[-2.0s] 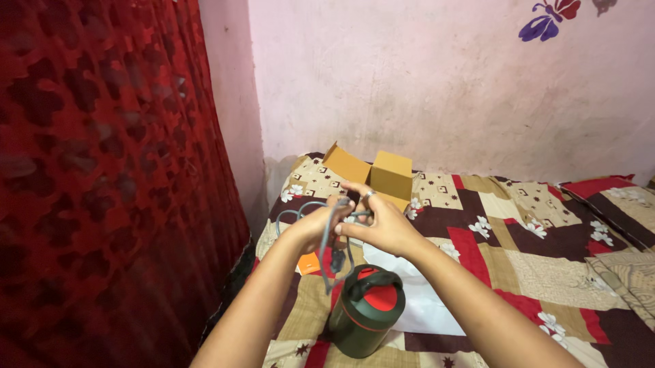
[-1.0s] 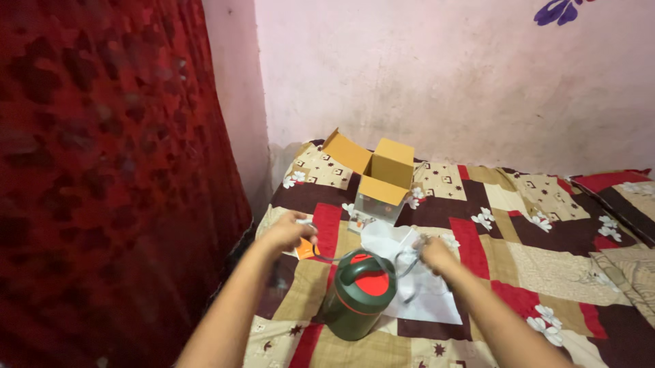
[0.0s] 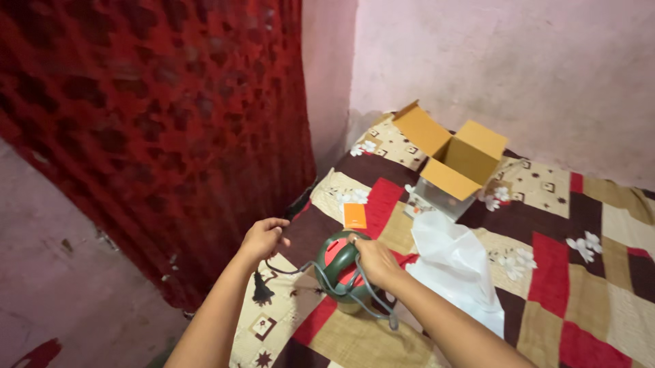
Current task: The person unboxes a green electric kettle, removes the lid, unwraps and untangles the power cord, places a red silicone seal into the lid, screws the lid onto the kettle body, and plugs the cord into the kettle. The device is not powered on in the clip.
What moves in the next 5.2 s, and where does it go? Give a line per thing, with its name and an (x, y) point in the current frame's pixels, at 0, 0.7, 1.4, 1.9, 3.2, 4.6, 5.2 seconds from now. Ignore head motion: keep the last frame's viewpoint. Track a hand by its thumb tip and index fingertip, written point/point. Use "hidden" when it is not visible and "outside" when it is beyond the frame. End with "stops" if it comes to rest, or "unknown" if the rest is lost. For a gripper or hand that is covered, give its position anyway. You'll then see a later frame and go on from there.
green electric kettle with red-trimmed lid: (345, 273) (270, 252) (271, 246) (271, 246) (295, 258) (311, 270) (308, 271)
grey power cord: (343, 289) (311, 273) (304, 228) (248, 209) (320, 281) (324, 345) (348, 331)
left hand: (280, 227)/(288, 223) (254, 229)/(259, 223) (182, 177)/(174, 195) (196, 146)/(182, 138) (301, 230)/(299, 230) (301, 259)/(308, 239) (315, 276)/(313, 252)
right hand: (363, 253)/(354, 246) (305, 223)/(292, 221) (382, 221)/(387, 223) (307, 182)/(293, 155) (365, 240)/(367, 235) (359, 288)/(360, 288) (365, 275)/(364, 272)

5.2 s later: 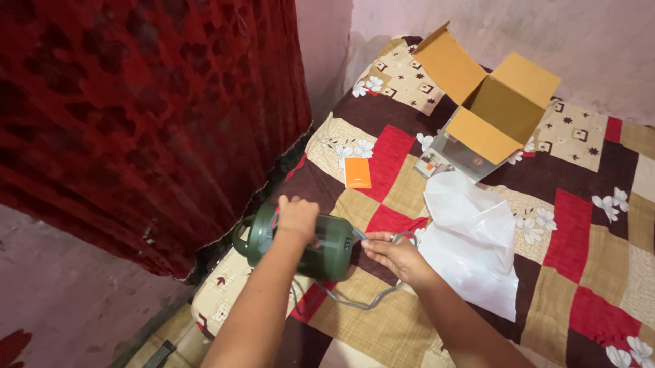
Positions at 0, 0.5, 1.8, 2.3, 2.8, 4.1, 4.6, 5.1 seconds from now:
grey power cord: (353, 304) (363, 298) (361, 294) (351, 280) (359, 293) (354, 289) (348, 282) (352, 289)
left hand: (314, 246)/(312, 218) (332, 252)/(309, 228) (310, 260)/(316, 233) (308, 261)/(317, 233) (308, 252)/(318, 231) (309, 249)/(319, 233) (308, 245)/(323, 229) (305, 243)/(324, 233)
right hand: (372, 243)/(370, 239) (369, 242)/(366, 243) (357, 249)/(358, 246) (360, 247)/(359, 239) (357, 243)/(361, 248) (357, 246)/(362, 248) (357, 244)/(359, 243) (352, 236)/(348, 231)

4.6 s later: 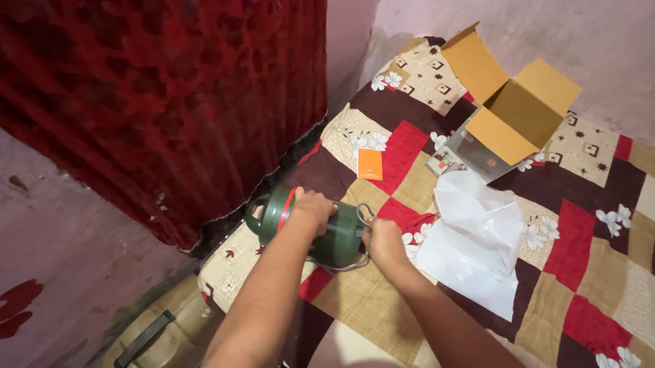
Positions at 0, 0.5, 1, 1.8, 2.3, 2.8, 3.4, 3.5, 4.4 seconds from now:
grey power cord: (354, 267) (356, 275) (357, 274) (360, 263) (360, 264) (362, 278) (360, 265) stops
left hand: (318, 226)/(334, 213) (315, 224)/(334, 217) (316, 224)/(335, 214) (315, 228)/(333, 212) (317, 238)/(330, 215) (338, 243)/(329, 218) (355, 229)/(328, 217) (354, 233)/(329, 219) (349, 215)/(331, 213)
right hand: (366, 231)/(368, 230) (360, 223)/(357, 219) (360, 236)/(366, 229) (377, 233)/(378, 226) (369, 237)/(367, 233) (386, 220)/(390, 206) (379, 226)/(390, 201) (374, 225)/(383, 201) (366, 232)/(359, 218)

